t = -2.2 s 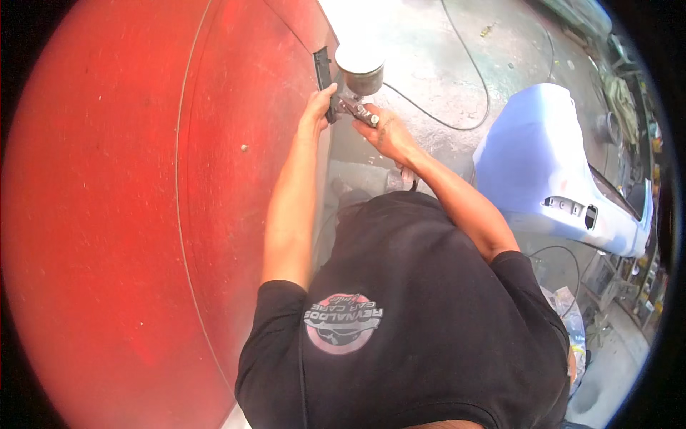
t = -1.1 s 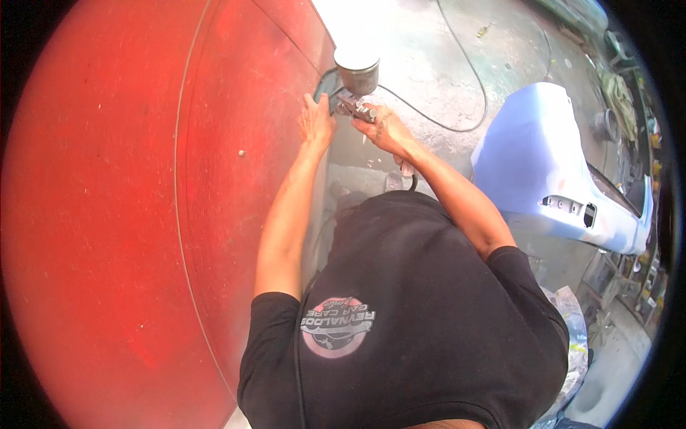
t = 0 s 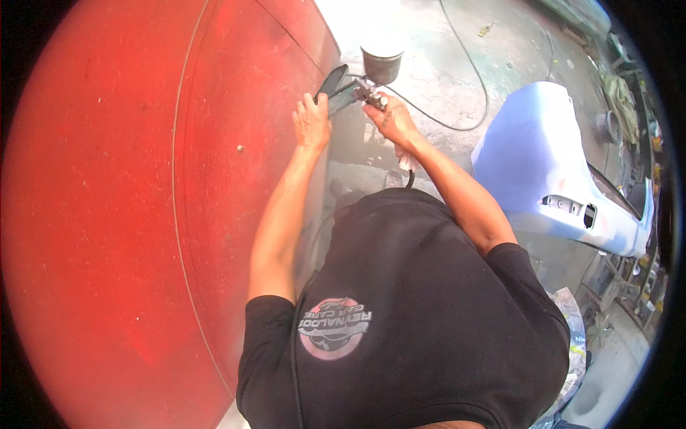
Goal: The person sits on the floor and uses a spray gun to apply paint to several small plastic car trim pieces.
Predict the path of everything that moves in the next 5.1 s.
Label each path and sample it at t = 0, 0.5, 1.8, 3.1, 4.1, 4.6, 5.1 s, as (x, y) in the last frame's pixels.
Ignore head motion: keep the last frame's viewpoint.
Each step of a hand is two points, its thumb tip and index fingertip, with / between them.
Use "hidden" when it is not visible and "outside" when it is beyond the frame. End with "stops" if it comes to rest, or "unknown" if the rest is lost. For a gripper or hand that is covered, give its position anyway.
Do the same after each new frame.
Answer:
metal spray gun with white-lidded cup: (371, 92) (367, 97) (354, 105) (349, 114) (341, 118) (343, 120) (346, 115)
bunch of long black plastic trim pieces: (334, 91) (335, 91) (330, 106) (311, 88) (306, 82) (307, 85) (311, 92)
left hand: (320, 115)/(320, 100) (331, 119)/(322, 101) (332, 114)/(336, 119) (311, 92)/(326, 89) (312, 93)/(321, 91) (311, 92)/(322, 92) (318, 93)/(329, 93)
right hand: (365, 109)/(367, 100) (364, 116)/(363, 103) (355, 122)/(357, 118) (355, 137)/(356, 124) (351, 139)/(353, 133) (354, 141)/(352, 132) (353, 138)/(351, 126)

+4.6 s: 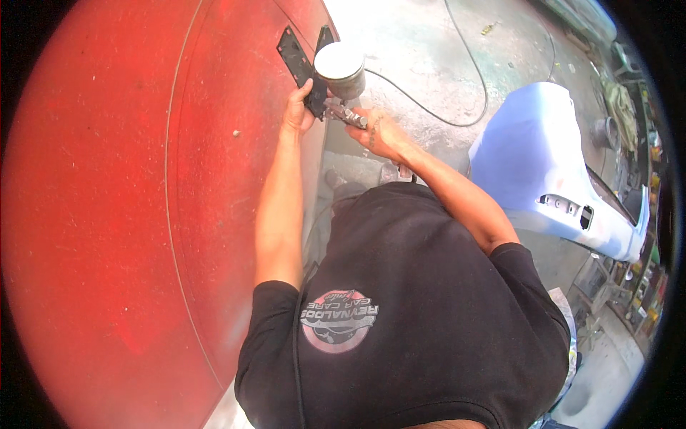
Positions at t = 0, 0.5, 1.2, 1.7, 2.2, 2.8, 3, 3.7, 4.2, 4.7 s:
metal spray gun with white-lidded cup: (342, 107) (346, 103) (354, 101) (347, 105) (354, 99) (339, 100) (319, 109) (310, 175) (290, 295) (274, 367)
bunch of long black plastic trim pieces: (307, 72) (310, 79) (320, 94) (324, 101) (311, 107) (291, 152) (304, 173) (372, 240) (401, 291) (378, 336)
left hand: (310, 79)/(321, 79) (317, 80)/(328, 80) (322, 93)/(333, 97) (331, 109)/(332, 101) (301, 134)/(310, 105) (291, 184)/(283, 159) (310, 198)/(294, 181) (394, 250)/(379, 253) (416, 285)/(411, 288) (388, 329)/(387, 329)
right hand: (353, 129)/(351, 120) (352, 127)/(350, 115) (358, 120)/(362, 114) (352, 122)/(353, 114) (352, 119)/(352, 103) (339, 120)/(341, 118) (327, 129)/(325, 126) (335, 182)/(313, 180) (311, 299)/(288, 297) (287, 365)/(272, 368)

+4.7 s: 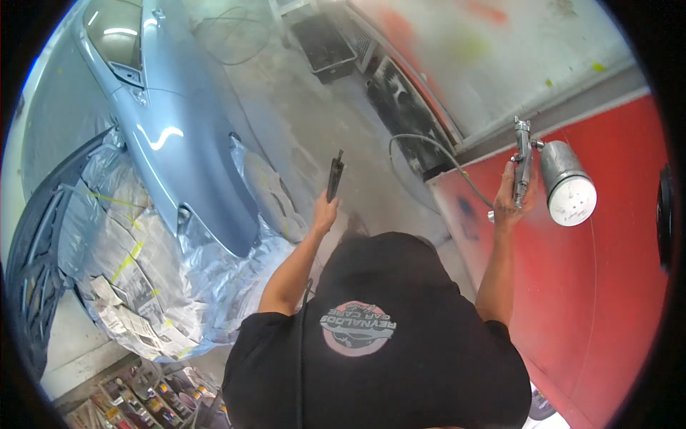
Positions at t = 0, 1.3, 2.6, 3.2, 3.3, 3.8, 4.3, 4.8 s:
metal spray gun with white-lidded cup: (527, 163) outside outside (331, 4) stops
bunch of long black plastic trim pieces: (334, 179) (271, 68) outside outside outside outside stops
left hand: (337, 200)/(333, 195) (277, 73)/(278, 77) outside outside outside outside outside outside
right hand: (512, 167)/(526, 155) outside outside (324, 9)/(334, 4) (324, 11)/(334, 5) (326, 11)/(334, 4) (325, 15)/(333, 8) (321, 13)/(331, 10)

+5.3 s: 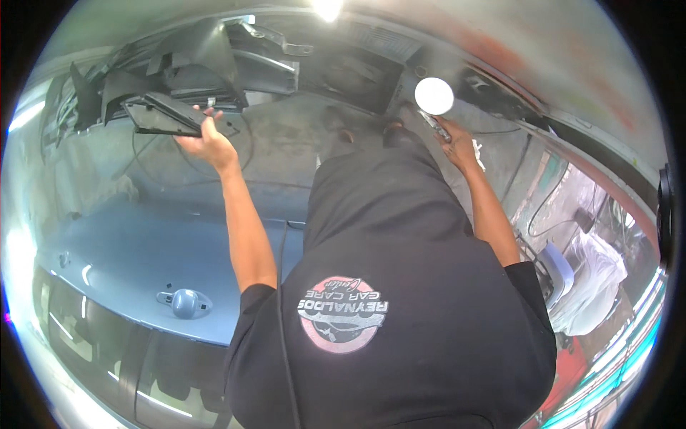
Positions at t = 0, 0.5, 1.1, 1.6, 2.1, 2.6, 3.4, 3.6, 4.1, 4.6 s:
metal spray gun with white-lidded cup: (432, 119) (437, 114) (448, 108) (399, 80) (389, 69) stops
bunch of long black plastic trim pieces: (171, 116) (357, 123) (423, 168) (361, 121) (306, 76) (291, 70) (300, 62) (300, 60) stops
left hand: (207, 115)/(182, 111) (370, 143)/(365, 137) (428, 175)/(428, 172) (368, 122)/(363, 121) (317, 80)/(311, 78) (302, 72)/(298, 71) (311, 67)/(295, 65) (313, 66)/(295, 65) (313, 64)/(292, 60) (312, 65)/(296, 58)
right hand: (436, 135)/(436, 114) (447, 129)/(437, 111) (457, 121)/(448, 106) (418, 87)/(404, 76) (396, 76)/(389, 68) stops

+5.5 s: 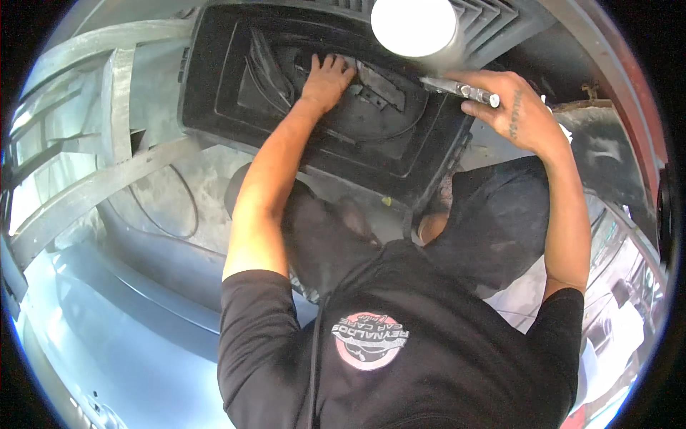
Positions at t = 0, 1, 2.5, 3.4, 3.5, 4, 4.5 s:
metal spray gun with white-lidded cup: (444, 82) (511, 147) (526, 128) (512, 123) (513, 122) (520, 118) (522, 114)
small black plastic trim bracket: (381, 86) (384, 93) (520, 162) (498, 147) (493, 144) (499, 149) (504, 142)
left hand: (340, 77)/(348, 67) (384, 95)/(392, 83) (494, 132)/(488, 104) (477, 108)/(477, 94) (472, 104)/(474, 94) (484, 99)/(482, 93) (488, 109)/(483, 98)
right hand: (467, 104)/(452, 73) (524, 177)/(521, 140) (532, 154)/(532, 133) (520, 153)/(520, 134) (520, 149)/(520, 137) (524, 140)/(524, 129) (525, 139)/(528, 120)

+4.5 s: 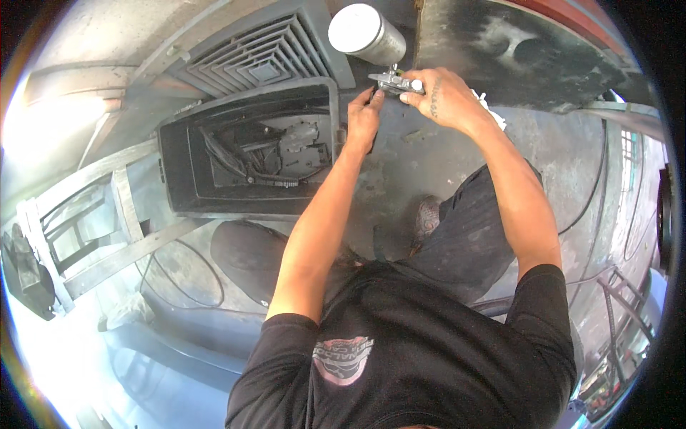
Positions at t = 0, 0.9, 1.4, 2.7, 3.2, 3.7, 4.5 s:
metal spray gun with white-lidded cup: (391, 78) (384, 92) (387, 99) (391, 94) (389, 94) (378, 93) (378, 90)
left hand: (382, 95)/(380, 88) (372, 87)/(369, 73) (370, 84)/(370, 75) (377, 97)/(377, 87) (371, 85)/(380, 88) (344, 83)/(366, 83) (354, 95)/(365, 90)
right hand: (407, 97)/(407, 79) (406, 111)/(400, 94) (409, 117)/(405, 102) (410, 108)/(406, 92) (412, 114)/(408, 98) (399, 119)/(397, 105) (398, 114)/(398, 102)

